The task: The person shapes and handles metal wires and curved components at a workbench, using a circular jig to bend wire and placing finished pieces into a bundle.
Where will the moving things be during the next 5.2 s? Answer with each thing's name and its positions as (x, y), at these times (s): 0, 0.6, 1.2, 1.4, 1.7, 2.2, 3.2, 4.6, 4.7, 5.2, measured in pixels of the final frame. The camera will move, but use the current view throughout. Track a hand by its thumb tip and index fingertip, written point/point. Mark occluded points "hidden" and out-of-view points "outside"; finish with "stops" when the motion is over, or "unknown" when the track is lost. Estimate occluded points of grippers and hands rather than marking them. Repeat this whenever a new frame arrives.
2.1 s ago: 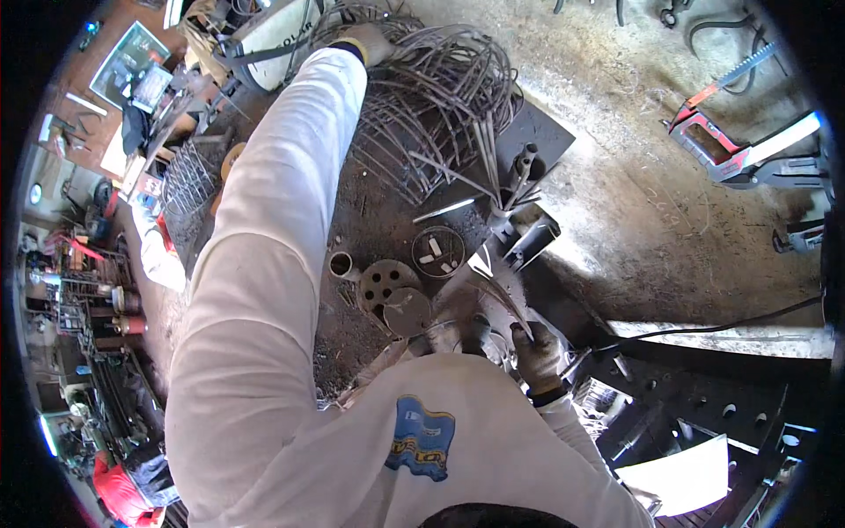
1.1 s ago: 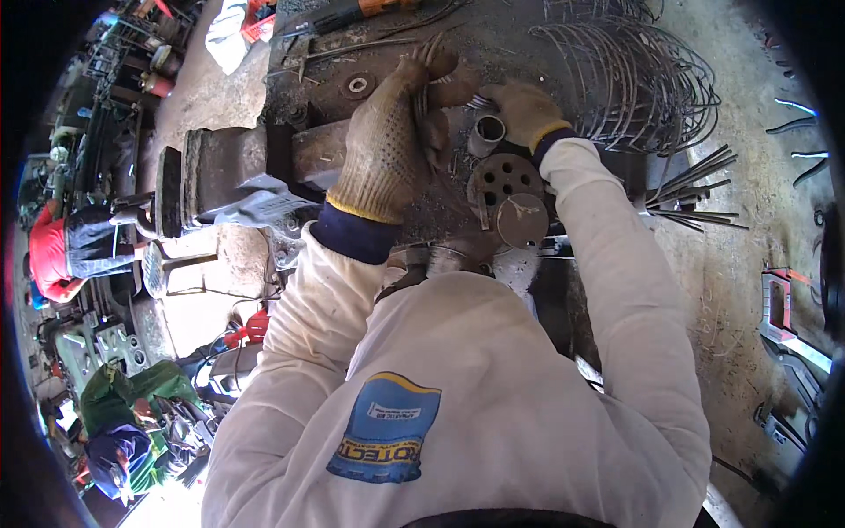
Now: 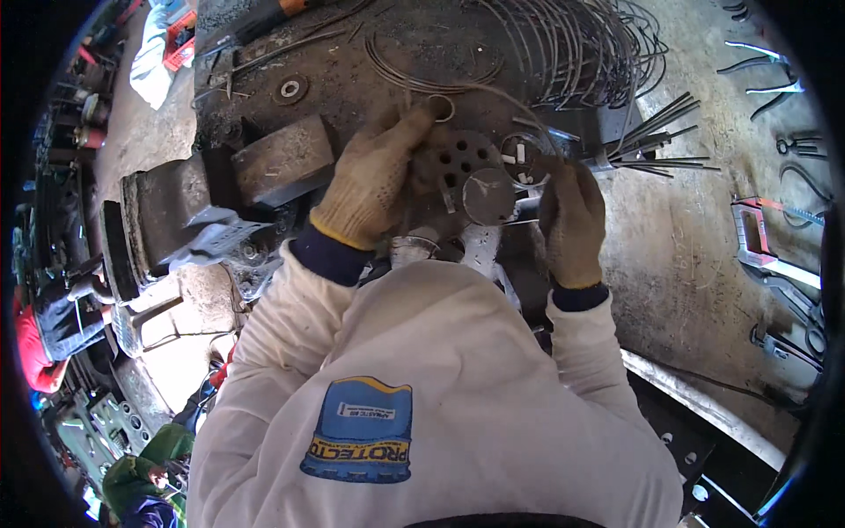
bunch of short curved rods: (405, 112) (385, 138) (391, 133) stops
single curved metal rod: (510, 99) (546, 172) (535, 183) (537, 189) (527, 205) (529, 216) (482, 247) (484, 232) (484, 230) (465, 235)
left hand: (418, 117)/(433, 115) (372, 108)/(376, 75) (375, 98)/(372, 67) (419, 105)/(406, 86) (425, 223)/(427, 207) (413, 240)/(417, 228) (445, 275)/(452, 261) (441, 280)/(442, 273) (443, 278)/(442, 270) (438, 267)/(439, 266)
right hand: (565, 165)/(549, 158) (562, 224)/(555, 215) (556, 219)/(543, 219) (550, 227)/(542, 217) (531, 235)/(520, 229) (523, 244)/(515, 237) (472, 253)/(463, 251) (484, 242)/(467, 241) (483, 236)/(467, 238) (479, 226)/(462, 234)

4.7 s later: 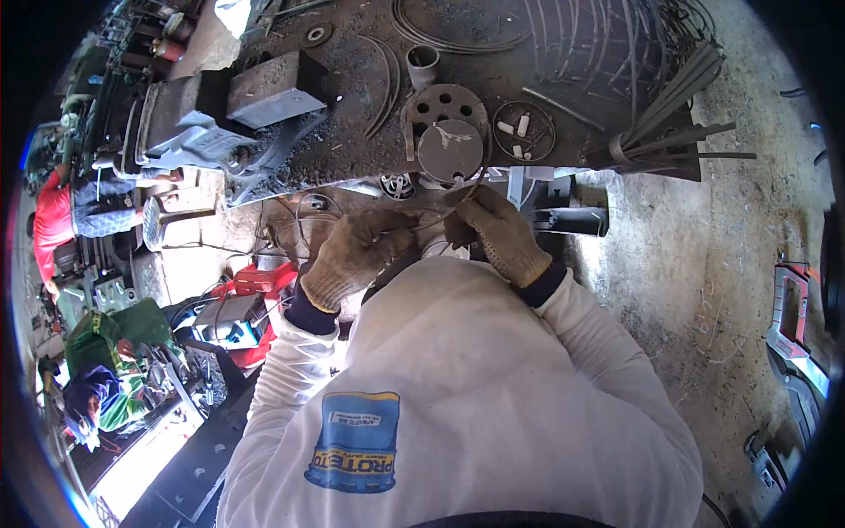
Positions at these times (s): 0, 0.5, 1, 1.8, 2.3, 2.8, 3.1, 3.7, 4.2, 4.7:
single curved metal rod: (465, 201) (443, 200) (426, 192) (419, 195) (431, 192) (426, 197) (421, 193) (415, 180) stops
left hand: (404, 236)/(409, 230) (400, 223)/(405, 224) (383, 196)/(393, 191) (370, 189)/(400, 193) (376, 181)/(398, 192) (399, 200)/(392, 189) (390, 187)/(383, 178) (389, 171)/(384, 165) (392, 156)/(391, 150) (390, 153)/(388, 150)
right hand: (460, 205)/(446, 204) (459, 194)/(443, 199) (455, 192)/(444, 194) (450, 196)/(440, 193) (465, 185)/(492, 118) (452, 196)/(470, 101) (449, 186)/(471, 105) (445, 178)/(469, 109) (447, 179)/(470, 115) (454, 179)/(476, 112)

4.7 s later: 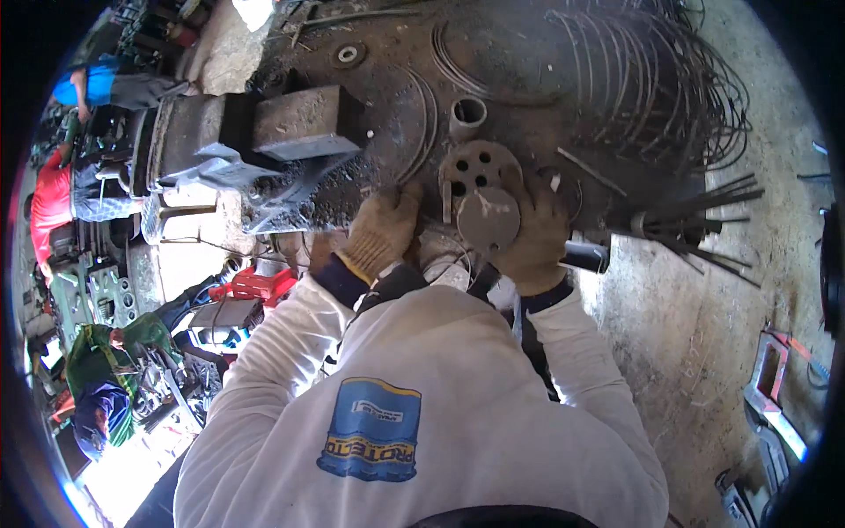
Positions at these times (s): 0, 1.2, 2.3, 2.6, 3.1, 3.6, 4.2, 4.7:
single curved metal rod: (441, 232) (470, 294) (439, 244) (447, 246) (451, 246) (437, 247) (463, 254) hidden
left hand: (418, 197)/(414, 190) (458, 301)/(459, 283) (405, 221)/(421, 225) (409, 220)/(430, 228) (421, 217)/(435, 233) (395, 231)/(385, 204) (402, 198)/(390, 160) (426, 147)/(432, 129)
right hand: (479, 231)/(511, 170) (495, 269)/(479, 281) (460, 257)/(451, 246) (477, 244)/(482, 236) (478, 244)/(521, 172) (474, 242)/(507, 171) (478, 247)/(505, 175) (474, 232)/(504, 176)

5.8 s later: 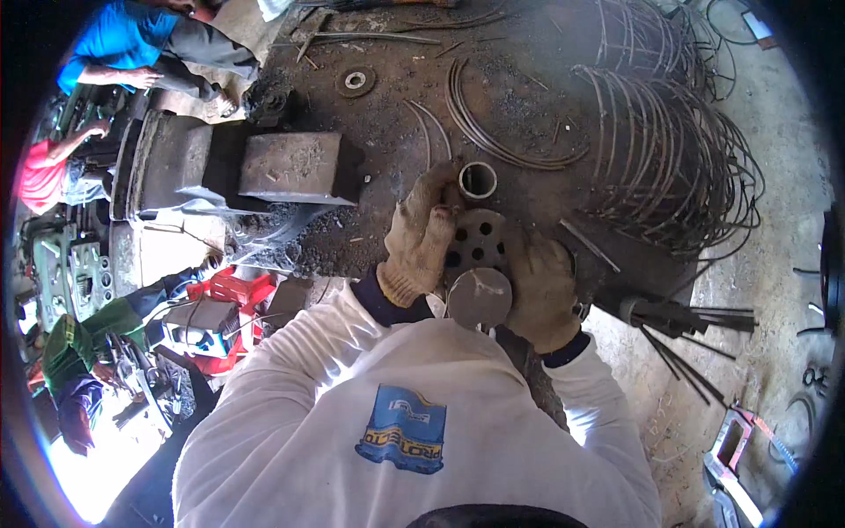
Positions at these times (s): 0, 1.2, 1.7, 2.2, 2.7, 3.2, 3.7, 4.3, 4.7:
single curved metal rod: hidden hidden (527, 299) (520, 320) (479, 303) (405, 270) (332, 240) (350, 233) (441, 338)
left hand: (441, 208)/(454, 170) (361, 254)/(406, 201) (385, 308)/(417, 281) (426, 343)/(445, 317) (410, 363)/(409, 332) (268, 311)/(308, 285) (212, 306)/(294, 256) (277, 304)/(296, 271) (306, 301)/(323, 301)
right hand: (483, 280)/(512, 220) (471, 345)/(478, 337) (515, 330)/(505, 317) (511, 345)/(500, 331) (517, 352)/(513, 319) (557, 305)/(454, 247) (505, 312)/(467, 273) (495, 294)/(462, 257) (535, 323)/(496, 275)

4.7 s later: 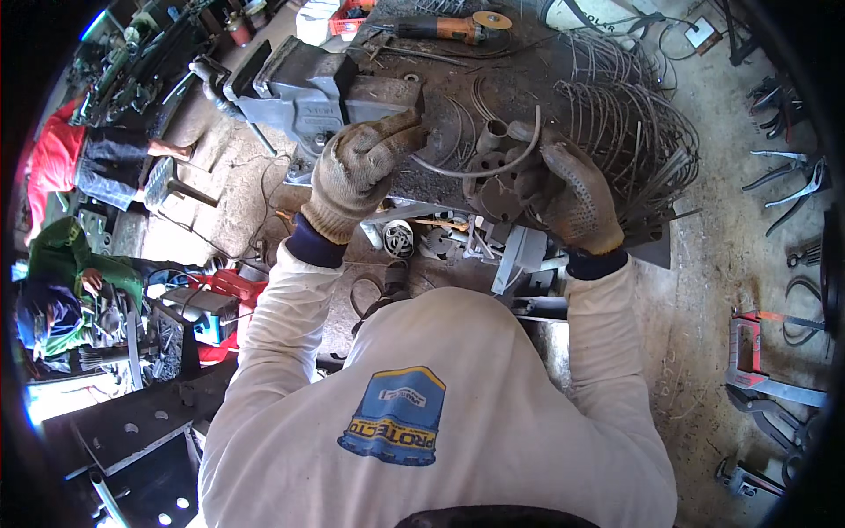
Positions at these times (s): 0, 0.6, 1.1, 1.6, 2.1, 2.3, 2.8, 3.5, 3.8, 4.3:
single curved metal rod: (491, 172) (494, 220) (478, 241) (490, 241) (492, 239) (491, 240) (489, 236) (488, 241) (487, 239) (504, 228)
left hand: (388, 161)/(422, 130) (409, 187)/(414, 166) (453, 236)/(459, 226) (478, 225)/(481, 231) (480, 228)/(483, 232) (479, 228)/(482, 232) (481, 229)/(484, 234) (473, 230)/(479, 232) (448, 220)/(446, 193) (445, 220)/(460, 202)
right hand: (548, 144)/(522, 131) (543, 221)/(532, 217) (514, 256)/(507, 251) (537, 248)/(527, 248) (534, 246)/(527, 241) (533, 248)/(527, 241) (536, 243)/(524, 241) (534, 247)/(525, 243) (550, 245)/(538, 238) (548, 234)/(528, 240)

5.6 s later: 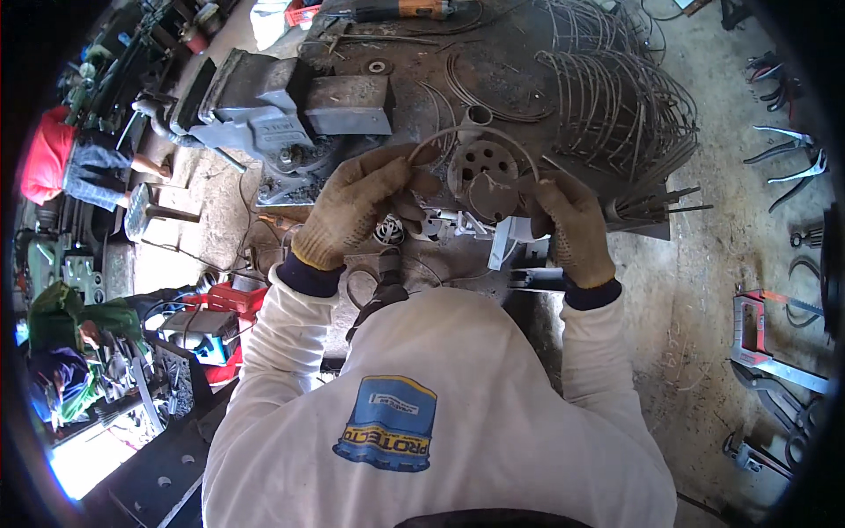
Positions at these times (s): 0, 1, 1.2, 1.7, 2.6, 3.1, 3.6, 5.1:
single curved metal rod: (481, 128) (474, 240) (476, 237) (481, 233) (483, 235) (475, 233) (480, 233) (519, 218)
left hand: (402, 166)/(424, 156) (437, 234)/(438, 213) (455, 239)/(457, 228) (470, 245)/(464, 206) (477, 243)/(487, 169) (459, 236)/(455, 167) (470, 237)/(478, 164) (503, 245)/(522, 177)
right hand: (539, 183)/(527, 191) (532, 251)/(533, 235) (531, 244)/(534, 228) (538, 233)/(537, 216) (535, 236)/(532, 219) (538, 234)/(532, 217) (538, 233)/(532, 216) (565, 196)/(558, 182)

